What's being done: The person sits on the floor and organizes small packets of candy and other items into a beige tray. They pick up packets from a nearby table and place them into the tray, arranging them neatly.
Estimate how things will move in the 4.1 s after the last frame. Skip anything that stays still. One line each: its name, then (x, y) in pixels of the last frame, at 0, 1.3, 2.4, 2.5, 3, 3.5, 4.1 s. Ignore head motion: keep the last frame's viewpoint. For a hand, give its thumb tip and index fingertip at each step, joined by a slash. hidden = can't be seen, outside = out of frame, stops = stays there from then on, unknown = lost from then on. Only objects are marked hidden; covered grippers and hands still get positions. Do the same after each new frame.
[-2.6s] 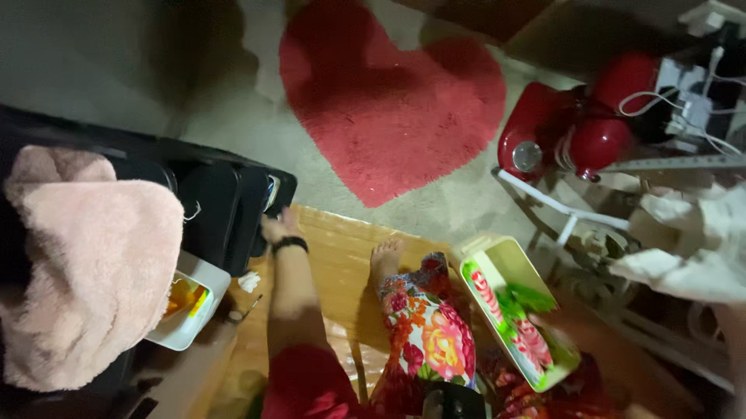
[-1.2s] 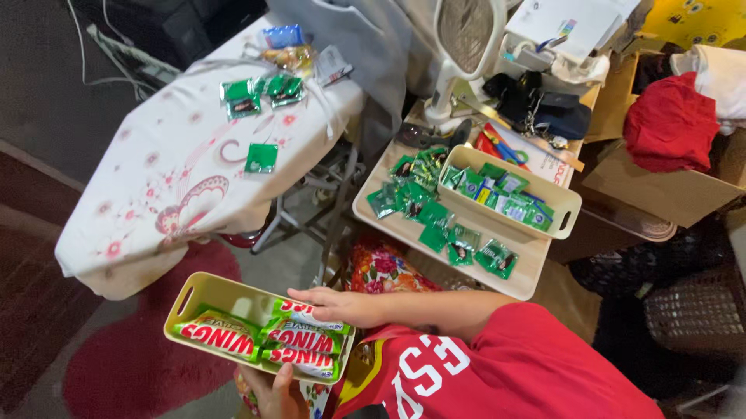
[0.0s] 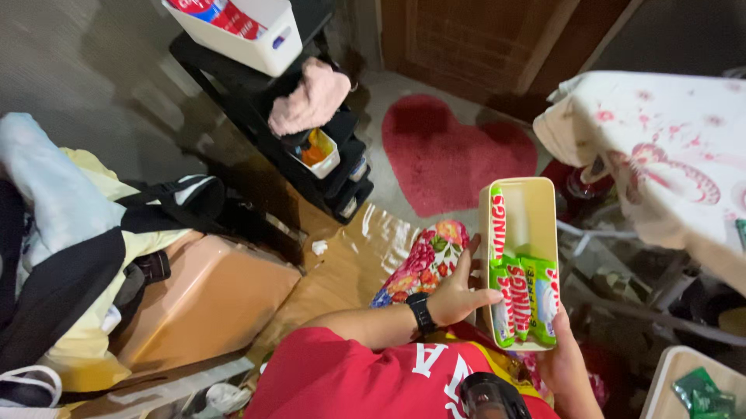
beige tray of Wings packets: (521, 263) (507, 269) (518, 256) (514, 267) (533, 288) (523, 289) (520, 242)
green Wings packet: (544, 300) (531, 310) (564, 301) (569, 299) (534, 272) (522, 262) (514, 209)
left hand: (497, 295)/(476, 236) (493, 303)/(481, 256) (549, 311)/(586, 320) (550, 300)/(589, 311) (521, 273)/(541, 271) (523, 301)/(550, 284) (492, 286)/(486, 251)
right hand: (563, 310)/(540, 291) (550, 327)/(530, 301) (566, 321)/(551, 291) (559, 313)/(545, 290) (590, 342)/(563, 305) (592, 346)/(565, 308) (560, 301)/(541, 273)

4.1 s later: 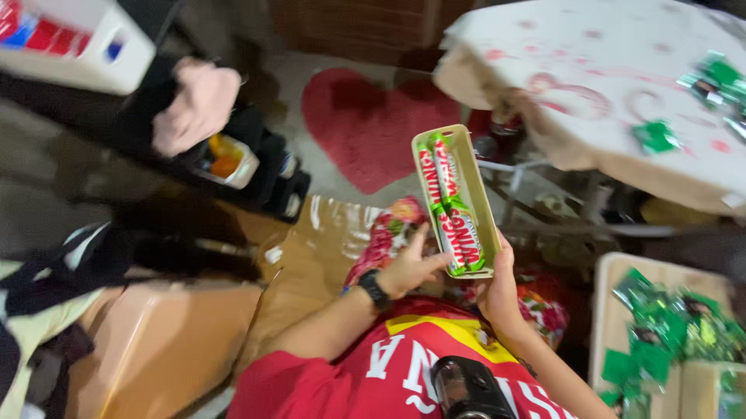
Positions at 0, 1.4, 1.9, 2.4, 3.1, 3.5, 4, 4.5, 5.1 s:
beige tray of Wings packets: (457, 203) (335, 191) (322, 187) (301, 182) stops
left hand: (444, 252)/(431, 219) (351, 195)/(334, 193) (330, 189)/(327, 192) (316, 169)/(311, 169) (361, 156)/(374, 156) (380, 135)/(410, 139) (386, 222)/(381, 150) (472, 253)/(485, 210) (531, 290)/(548, 270)
right hand: (507, 250)/(486, 225) (463, 189)/(463, 176) (469, 187)/(475, 183) (471, 196)/(475, 194) (464, 180)/(467, 179) (388, 158)/(393, 125) (442, 154)/(412, 157) (541, 246)/(505, 220) outside

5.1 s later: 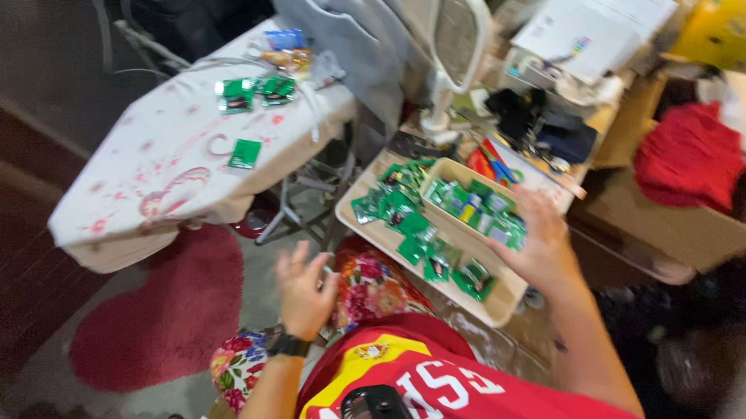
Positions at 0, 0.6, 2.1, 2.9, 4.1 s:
beige tray of green sachets: (478, 212) (481, 207) (352, 318) (310, 346) (303, 356)
left hand: (337, 277)/(327, 256) (468, 340)/(493, 316) (297, 344)/(295, 302) (348, 327)/(350, 308) (343, 309)/(338, 296)
right hand: (485, 245)/(513, 191) (502, 248)/(527, 200) (407, 333)/(409, 316) (381, 308)/(354, 285) (354, 309)/(338, 285)

